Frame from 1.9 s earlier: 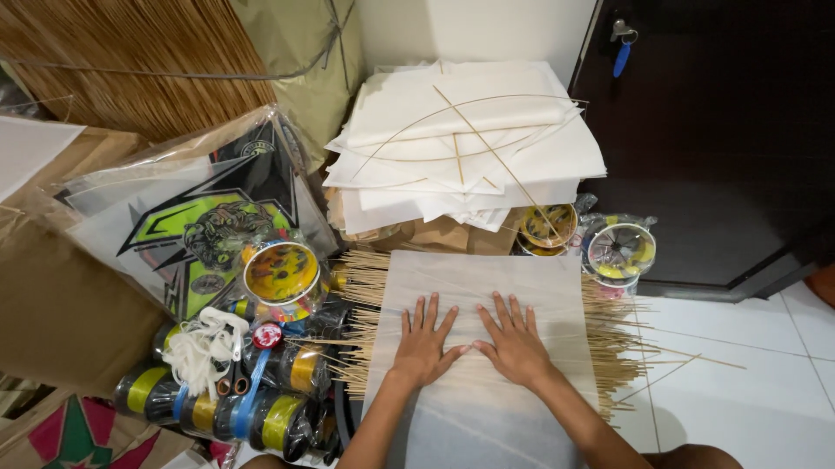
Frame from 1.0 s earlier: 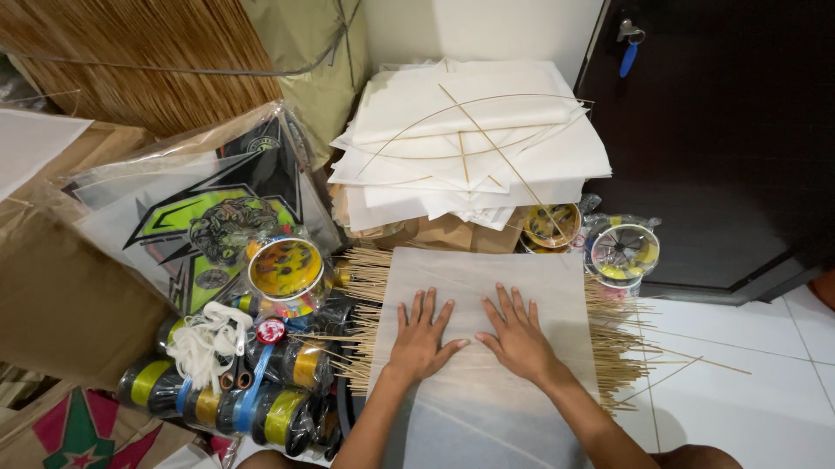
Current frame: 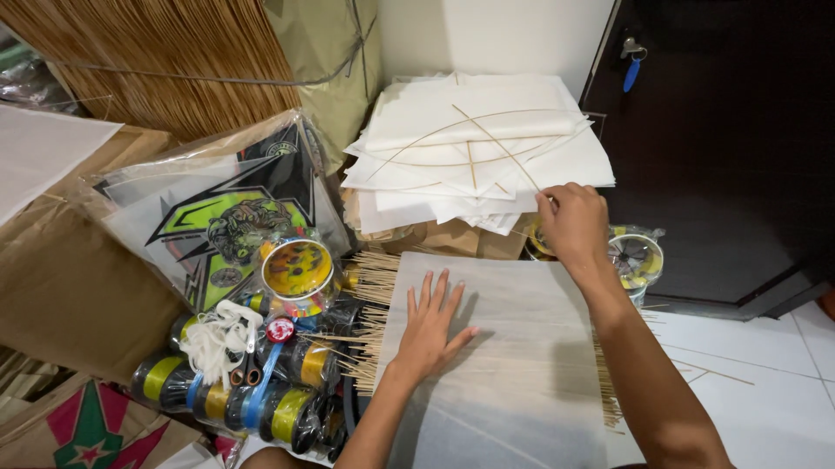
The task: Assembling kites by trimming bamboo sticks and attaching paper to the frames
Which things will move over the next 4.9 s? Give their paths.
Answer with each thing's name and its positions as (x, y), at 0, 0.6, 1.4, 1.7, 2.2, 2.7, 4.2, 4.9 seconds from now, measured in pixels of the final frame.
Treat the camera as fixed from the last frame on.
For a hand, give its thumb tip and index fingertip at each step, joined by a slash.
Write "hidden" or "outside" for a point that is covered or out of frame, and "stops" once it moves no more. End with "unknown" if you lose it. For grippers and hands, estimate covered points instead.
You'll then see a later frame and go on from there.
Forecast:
bamboo kite frame: (506, 152) (466, 152) (415, 211) (435, 218) (426, 239) (456, 320) (472, 327) (473, 334)
left hand: (479, 330)/(464, 286) (470, 269)/(472, 256) (444, 232)/(458, 231) (455, 248)/(470, 248) (441, 253)/(456, 250) (461, 327)/(472, 330) (488, 342)/(493, 341) (431, 328)/(436, 315)
right hand: (541, 199)/(543, 199) (539, 256)/(540, 250) (613, 284)/(619, 280) (678, 249)/(689, 238) (564, 259)/(547, 254) (601, 253)/(605, 241) (504, 361)/(494, 352) (499, 364)/(494, 357)

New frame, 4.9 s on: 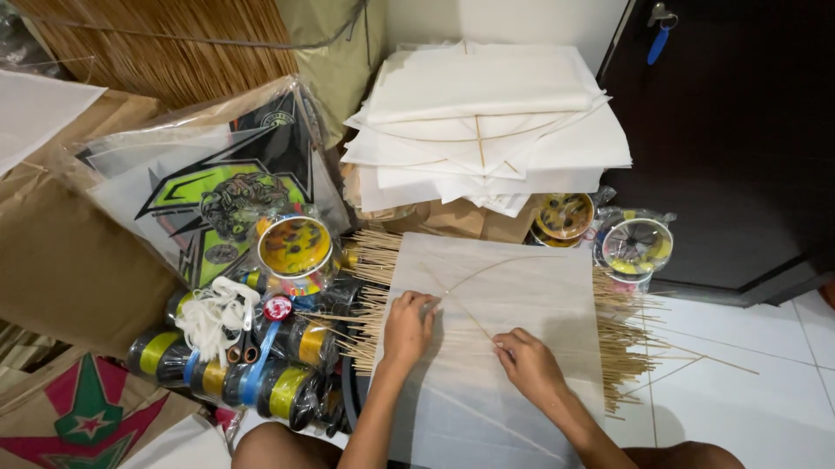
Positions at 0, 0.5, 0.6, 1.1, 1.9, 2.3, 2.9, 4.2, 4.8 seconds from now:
left hand: (430, 312)/(435, 299) (431, 316)/(440, 300) (423, 317)/(440, 295) (442, 303)/(448, 296) (442, 310)/(448, 293) (442, 309)/(445, 294) (447, 308)/(447, 291) (459, 327)/(462, 307) (466, 333)/(466, 314)
right hand: (498, 350)/(494, 342) (502, 348)/(496, 341) (501, 349)/(495, 340) (476, 329)/(475, 318) (469, 314)/(462, 309) (467, 314)/(460, 308) (469, 319)/(463, 310) (515, 369)/(511, 361) (514, 368)/(509, 361)

